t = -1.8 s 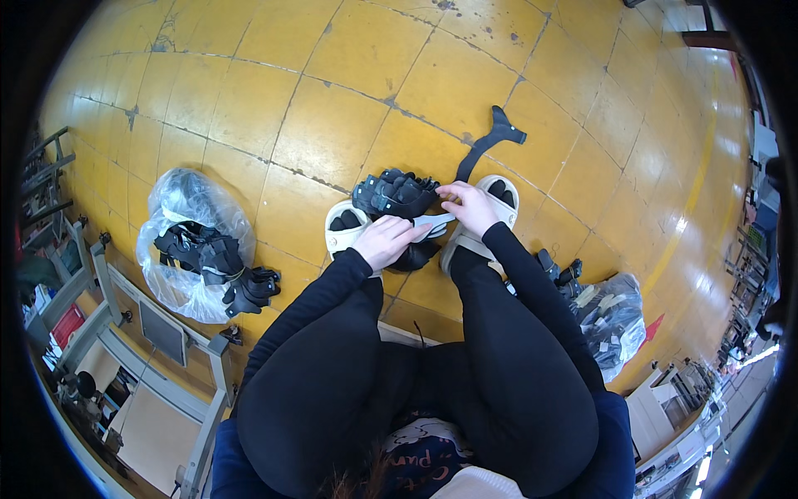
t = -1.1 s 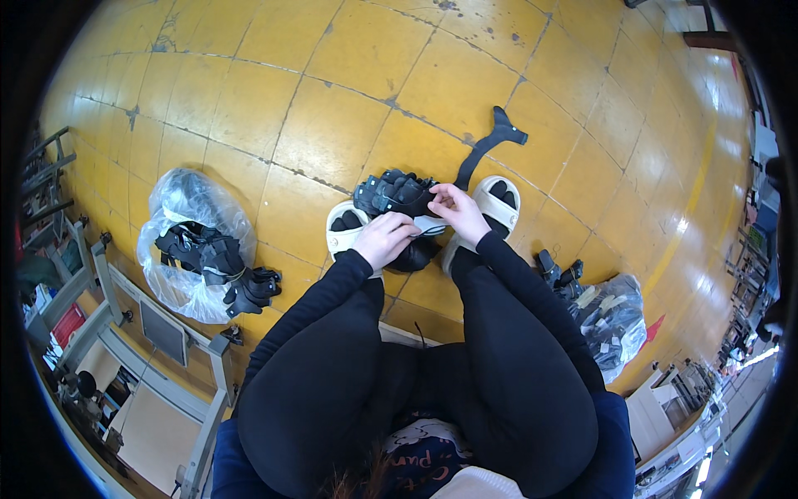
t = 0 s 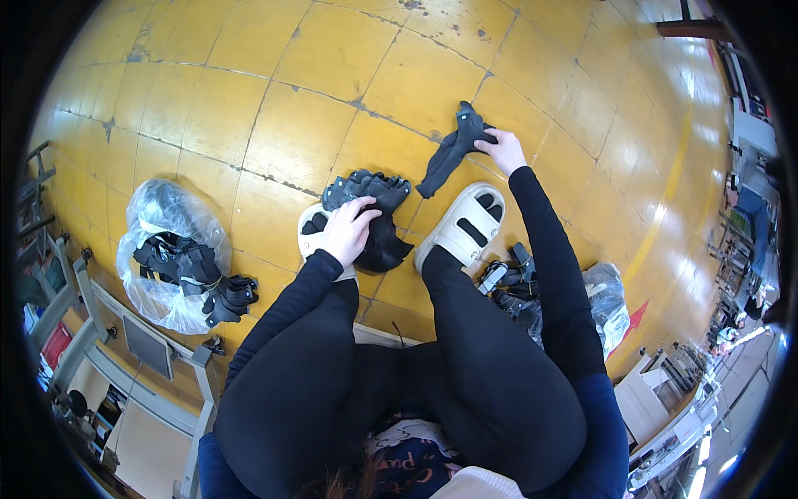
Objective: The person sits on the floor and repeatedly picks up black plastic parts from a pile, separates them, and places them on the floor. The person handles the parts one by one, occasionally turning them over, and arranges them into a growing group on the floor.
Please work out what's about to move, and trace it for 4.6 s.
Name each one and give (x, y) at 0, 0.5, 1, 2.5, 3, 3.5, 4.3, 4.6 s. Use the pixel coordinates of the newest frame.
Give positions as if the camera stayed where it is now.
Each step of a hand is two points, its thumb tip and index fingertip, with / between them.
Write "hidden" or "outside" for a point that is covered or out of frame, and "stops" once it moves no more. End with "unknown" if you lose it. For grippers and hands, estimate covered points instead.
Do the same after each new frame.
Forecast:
black Y-shaped part: hidden hidden (391, 206) (390, 229) (385, 226) (392, 238) (385, 215) (397, 272)
left hand: (366, 226)/(378, 213) (364, 219)/(367, 209) (365, 226)/(367, 223) (375, 233)/(385, 218) (372, 238)/(374, 234) (370, 250)/(372, 242) (374, 222)/(372, 204) (359, 231)/(371, 204)
right hand: (476, 144)/(483, 132) (454, 164)/(449, 154) (419, 196)/(408, 189) (404, 230)/(400, 233) (390, 234)/(388, 218) (416, 198)/(412, 193) (399, 222)/(392, 213) (414, 265)/(404, 264)

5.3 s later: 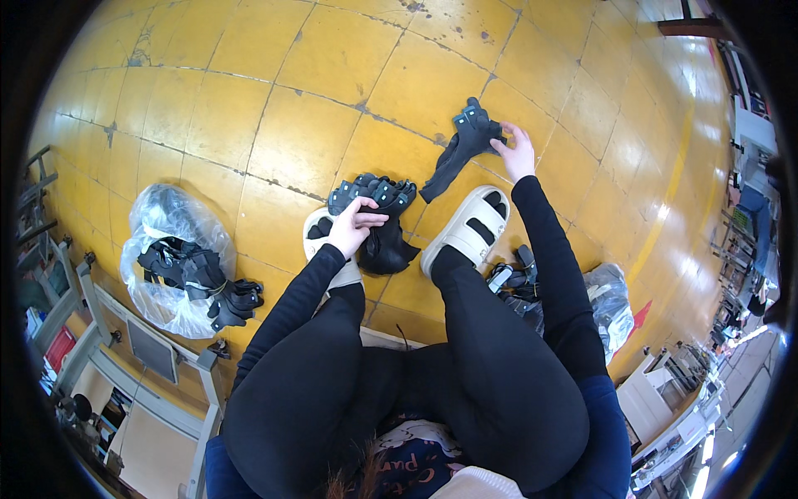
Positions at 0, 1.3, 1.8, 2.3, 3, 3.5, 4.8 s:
small stack of black Y-shaped parts: (465, 142) (520, 161) stops
black Y-shaped part: hidden (388, 232) (331, 192) (263, 148) (266, 155) stops
black Y-shaped part: hidden hidden hidden hidden hidden (396, 202) (489, 174)
left hand: (363, 234)/(375, 207) (377, 238)/(380, 231) (318, 186)/(315, 175) (270, 153)/(259, 130) (378, 221)/(383, 200) (376, 214)/(380, 202) (349, 175)/(360, 174)
right hand: (492, 142)/(502, 124) (447, 183)/(442, 172) (405, 212)/(403, 195) (405, 209)/(408, 201) (398, 209)/(400, 206) (410, 212)/(411, 203) (507, 176)/(511, 164)

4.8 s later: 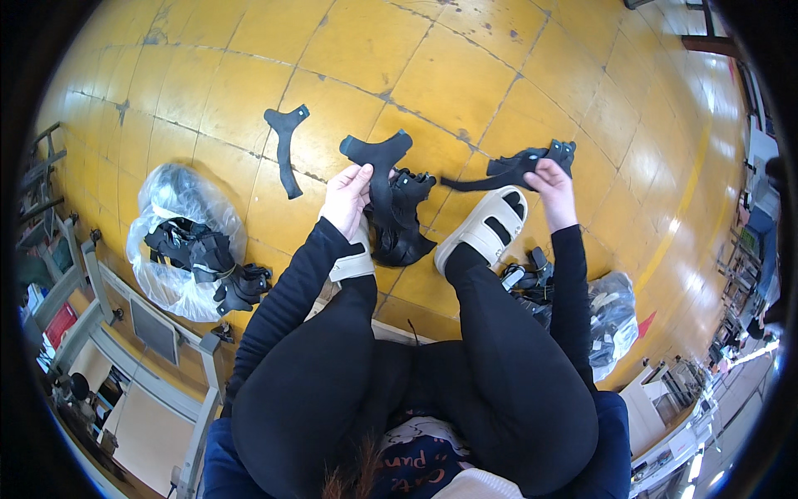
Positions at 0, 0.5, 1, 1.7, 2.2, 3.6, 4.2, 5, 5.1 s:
black Y-shaped part: (511, 175) (547, 165) (547, 165) hidden hidden hidden hidden hidden hidden
black Y-shaped part: (379, 168) (403, 186) (411, 192) (404, 190) (403, 196) (368, 178) (424, 146) (459, 122) (459, 122)
left hand: (369, 165)/(380, 165) (389, 185)/(388, 188) (389, 184)/(395, 182) (398, 185)/(392, 186) (394, 202)/(395, 180) (364, 173)/(364, 166) (382, 178)/(382, 159) (405, 205)/(410, 202) (405, 212)/(409, 206)
right hand: (527, 178)/(532, 166) (510, 164)/(508, 152) (448, 188)/(450, 175) (422, 194)/(429, 178) (426, 208)/(422, 179) (430, 221)/(426, 202) (452, 134)/(447, 128) (425, 208)/(422, 197) (425, 210)/(425, 203)

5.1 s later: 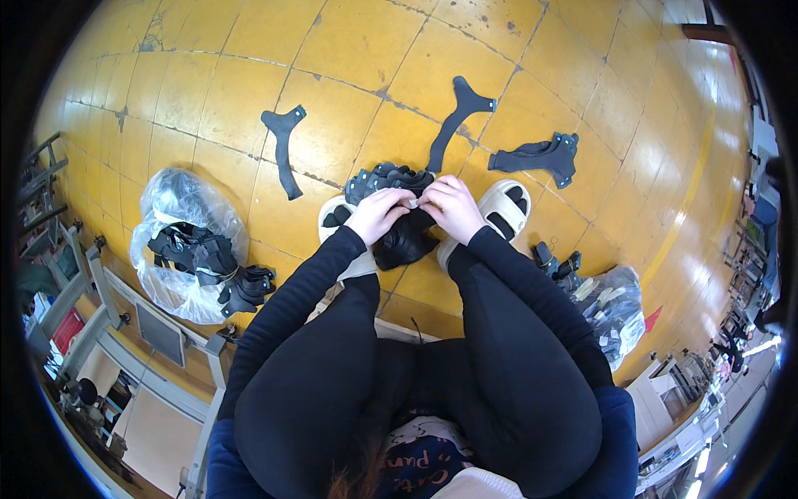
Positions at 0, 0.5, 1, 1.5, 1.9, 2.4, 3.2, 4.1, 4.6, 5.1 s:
black Y-shaped part: (414, 203) (449, 171) (455, 120) (460, 115) (460, 115) (460, 115) (460, 115) (460, 115) hidden hidden
black Y-shaped part: hidden hidden hidden hidden (411, 206) (408, 222) (407, 218) (436, 152) (459, 119) (459, 119)
left hand: (404, 209)/(409, 204) (405, 236)/(417, 220) (400, 245)/(421, 231) (400, 247)/(423, 234) (402, 252)/(417, 242) (400, 256)/(412, 248) (405, 208)/(401, 202) (406, 206)/(399, 204) (404, 207)/(396, 204) (382, 210)/(380, 189)
right hand: (426, 207)/(425, 200) (462, 151)/(464, 141) (468, 121)/(465, 103) (426, 198)/(425, 191) (430, 209)/(427, 206) (427, 248)/(427, 246) (413, 235)/(416, 231) (456, 150)/(450, 142) (454, 169)/(451, 164) (447, 231)/(437, 216)

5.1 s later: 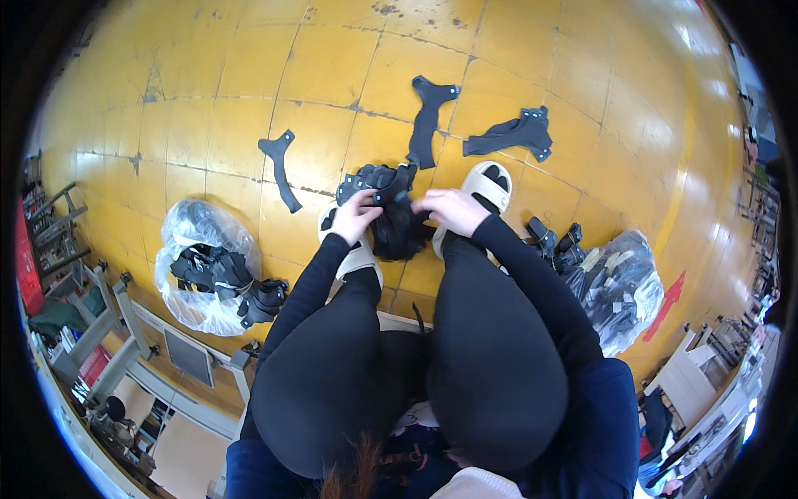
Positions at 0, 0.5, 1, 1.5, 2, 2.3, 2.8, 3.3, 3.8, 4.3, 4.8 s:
black Y-shaped part: (410, 210) (554, 252) (539, 238) hidden hidden hidden hidden hidden hidden hidden hidden
black Y-shaped part: hidden hidden hidden hidden hidden (403, 187) (433, 110) (408, 114) hidden hidden hidden
black Y-shaped part: hidden hidden hidden hidden hidden hidden (427, 163) (428, 252) (430, 106) (422, 108) (422, 108)
black Y-shaped part: hidden hidden hidden hidden hidden hidden hidden hidden hidden (412, 188) (427, 217)
left hand: (376, 209)/(372, 191) (263, 162)/(276, 147) (411, 146)/(413, 140) (389, 203)/(384, 197) (380, 196)/(374, 192) (380, 202)/(376, 193) (392, 199)/(391, 194) (419, 216)/(406, 202) (424, 209)/(409, 205) (430, 217)/(424, 214) (425, 221)/(426, 206)
right hand: (436, 216)/(424, 204) (560, 267)/(558, 258) (554, 252)/(558, 242) (533, 209)/(531, 198) (412, 189)/(399, 176) (419, 187)/(413, 181) (451, 95)/(448, 88) (441, 223)/(431, 219) (447, 97)/(439, 85) (415, 191)/(406, 175) (426, 207)/(427, 206)

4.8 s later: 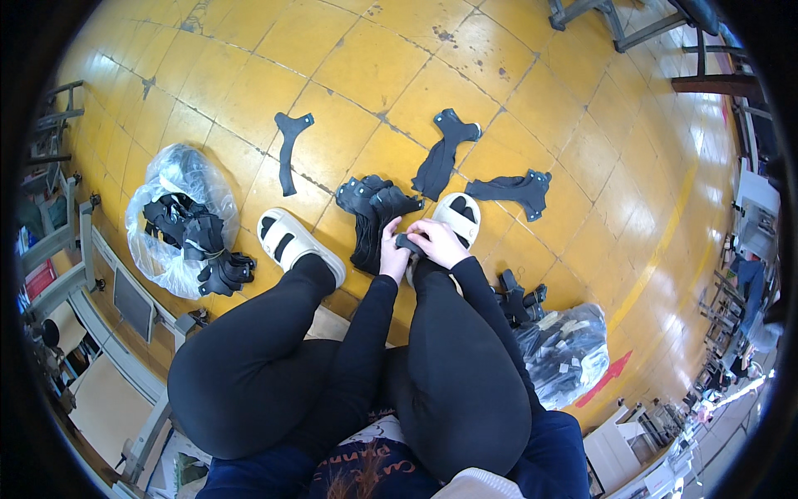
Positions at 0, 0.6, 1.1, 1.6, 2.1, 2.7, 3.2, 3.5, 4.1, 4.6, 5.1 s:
black Y-shaped part: (408, 243) (493, 315) (496, 311) hidden hidden hidden hidden hidden hidden hidden hidden
bunch of black Y-shaped parts: (394, 210) (398, 217) (415, 207) (433, 182) (414, 176) (395, 178) (426, 192) (392, 187) (385, 190) (399, 198) (421, 210)
black Y-shaped part: hidden hidden hidden hidden (407, 220) (526, 194) (526, 201) stops
black Y-shaped part: hidden hidden hidden hidden hidden hidden (437, 183) (413, 240) (515, 309) (495, 310) (492, 312)
left hand: (403, 246)/(409, 233) (405, 235)/(381, 220) (411, 217)/(404, 209) (415, 176)/(436, 181) (396, 168)/(419, 171) (383, 161)/(403, 160) (421, 185)/(435, 182) (376, 167)/(398, 167) (371, 163)/(387, 157) (392, 169)/(406, 169) (414, 186)/(429, 185)
right hand: (412, 235)/(412, 233) (489, 324)/(491, 327) (490, 321)/(489, 311) (504, 208)/(514, 186) (443, 245)/(445, 246) (559, 212)/(564, 209) (452, 192)/(456, 182) (441, 254)/(444, 247) (530, 316)/(533, 313) (484, 323)/(489, 315) (497, 318)/(500, 312)

